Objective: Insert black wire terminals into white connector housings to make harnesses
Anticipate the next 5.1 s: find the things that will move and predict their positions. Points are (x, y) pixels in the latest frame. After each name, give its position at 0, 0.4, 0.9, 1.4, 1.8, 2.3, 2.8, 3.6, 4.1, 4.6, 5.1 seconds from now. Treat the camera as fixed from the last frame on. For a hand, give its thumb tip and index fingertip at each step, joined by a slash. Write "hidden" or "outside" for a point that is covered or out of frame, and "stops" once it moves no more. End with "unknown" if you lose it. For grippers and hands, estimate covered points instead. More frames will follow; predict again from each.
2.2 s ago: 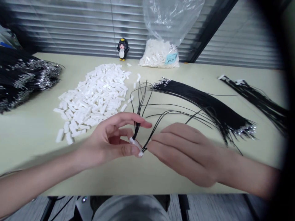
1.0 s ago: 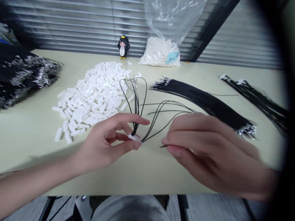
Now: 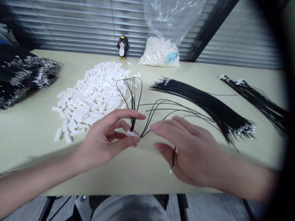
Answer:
black wire harness with white connectors: (133, 128) (134, 130) (135, 131) (135, 132) (135, 133) (136, 134) (137, 134) (137, 135) (137, 133) (135, 132) (135, 131)
left hand: (137, 139)/(142, 119) (135, 140)/(142, 123) (136, 144)/(144, 123) (136, 145)/(144, 123) (136, 144)/(145, 124) (138, 146)/(145, 125) (138, 145)/(147, 126) (139, 147)/(145, 127) (140, 142)/(142, 126) (141, 142)/(141, 124) (140, 140)/(141, 122)
right hand: (162, 149)/(144, 132) (153, 157)/(129, 148) (167, 142)/(155, 147) (162, 146)/(149, 147) (160, 149)/(149, 145) (160, 146)/(150, 145) (166, 147)/(150, 146) (160, 145)/(152, 148) (153, 123)/(150, 126) (150, 105)/(151, 107) (182, 72)/(182, 74)

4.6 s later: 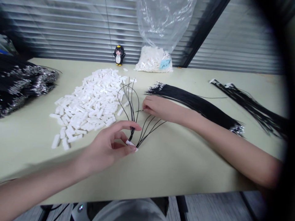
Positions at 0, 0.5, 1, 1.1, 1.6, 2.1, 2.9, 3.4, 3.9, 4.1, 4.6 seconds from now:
black wire harness with white connectors: (132, 136) (131, 135) (129, 133) (127, 130) (127, 134) (129, 137) (128, 134) (127, 133) (126, 135) stops
left hand: (137, 146)/(138, 129) (137, 145)/(138, 127) (135, 141)/(133, 121) (134, 137)/(131, 119) (131, 146)/(132, 122) (132, 149)/(136, 126) (133, 144)/(133, 122) (132, 142)/(132, 121) (131, 146)/(131, 120) stops
right hand: (147, 109)/(147, 111) (170, 82)/(170, 83) (173, 106)/(170, 107) (173, 110)/(168, 111) (152, 137)/(153, 141) (157, 142)/(153, 146) (163, 134)/(142, 134) (146, 149)/(130, 135) (152, 136)/(150, 139) (152, 135)/(151, 139) (151, 134)/(150, 136)

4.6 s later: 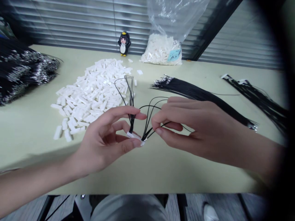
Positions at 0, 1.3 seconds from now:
right hand: (161, 129)/(160, 131) (149, 136)/(148, 137)

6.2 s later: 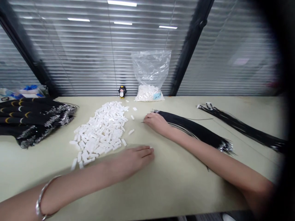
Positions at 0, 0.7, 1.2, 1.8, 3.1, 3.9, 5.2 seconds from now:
white connector housing: hidden (130, 156) (133, 162) (136, 170) (133, 162) (133, 164) (134, 168)
black wire with metal terminals: hidden (173, 140) (170, 142) (168, 143) (174, 144) (166, 145) (167, 144)
black wire with metal terminals: hidden hidden hidden hidden hidden (173, 156) (176, 161)
left hand: (139, 161)/(156, 158) (130, 158)/(131, 156) (134, 161)/(129, 153) (133, 167)/(129, 158) (133, 160)/(134, 158) (133, 160)/(134, 158) (135, 168)/(128, 163)
right hand: (145, 125)/(146, 122) (142, 151)/(141, 153) (142, 158)/(141, 159) (141, 162)/(141, 163) (148, 148)/(146, 148) (143, 160)/(145, 164) (141, 167)/(144, 168)

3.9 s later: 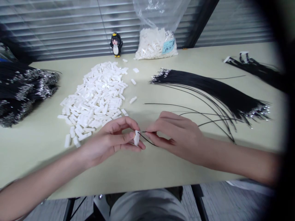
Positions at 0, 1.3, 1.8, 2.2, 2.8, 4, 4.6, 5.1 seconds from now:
white connector housing: (136, 138) (138, 143) (135, 140) (133, 135) (133, 134) (133, 135) (128, 134) (127, 135)
black wire with metal terminals: (184, 114) (186, 111) (190, 107) (190, 108) (191, 108) (195, 109) (194, 111) (193, 112)
black wire with metal terminals: (196, 127) (197, 133) (200, 132) (198, 131) (185, 122) (185, 114) stops
left hand: (136, 134)/(137, 131) (140, 143)/(131, 138) (138, 134)/(136, 132) (138, 133)/(134, 129) (136, 133)/(133, 128) (137, 130)/(134, 128) (132, 126)/(128, 129) (130, 127)/(128, 126)
right hand: (149, 134)/(153, 137) (148, 142)/(151, 142) (147, 136)/(146, 136) (148, 135)/(143, 130) (143, 136)/(142, 128) (151, 129)/(148, 129) (152, 125)/(149, 126) (150, 125)/(147, 125)

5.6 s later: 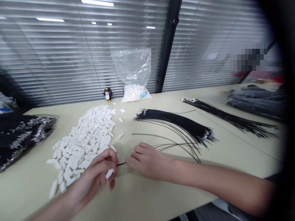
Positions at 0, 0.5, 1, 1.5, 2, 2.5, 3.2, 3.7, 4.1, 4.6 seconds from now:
white connector housing: (110, 173) (108, 169) (122, 166) (122, 166) (123, 167) (122, 168) (121, 170) stops
black wire with metal terminals: (161, 145) (162, 147) (156, 148) (169, 143) (162, 144) (162, 145) (160, 147) (162, 145) stops
black wire with metal terminals: (160, 151) (158, 145) (156, 143) (160, 135) (158, 135) (158, 136) (157, 137) (159, 141) stops
black wire with metal terminals: (170, 139) (170, 139) (169, 139) (165, 145) (161, 147) (160, 146) (156, 150) (159, 147) (157, 156) (156, 155)
left hand: (116, 163)/(115, 164) (114, 159)/(113, 159) (120, 161)/(118, 158) (121, 162)/(119, 159) (122, 164)/(120, 160) (121, 164)/(120, 160) (121, 165)/(121, 160) stops
right hand: (136, 162)/(132, 162) (136, 148)/(135, 151) (141, 133)/(144, 135) (141, 142)/(139, 141) (135, 159)/(135, 159) (136, 161)/(136, 163) (138, 175)/(137, 177) (138, 163)/(137, 165) (133, 188)/(131, 185) (131, 184)/(126, 179)

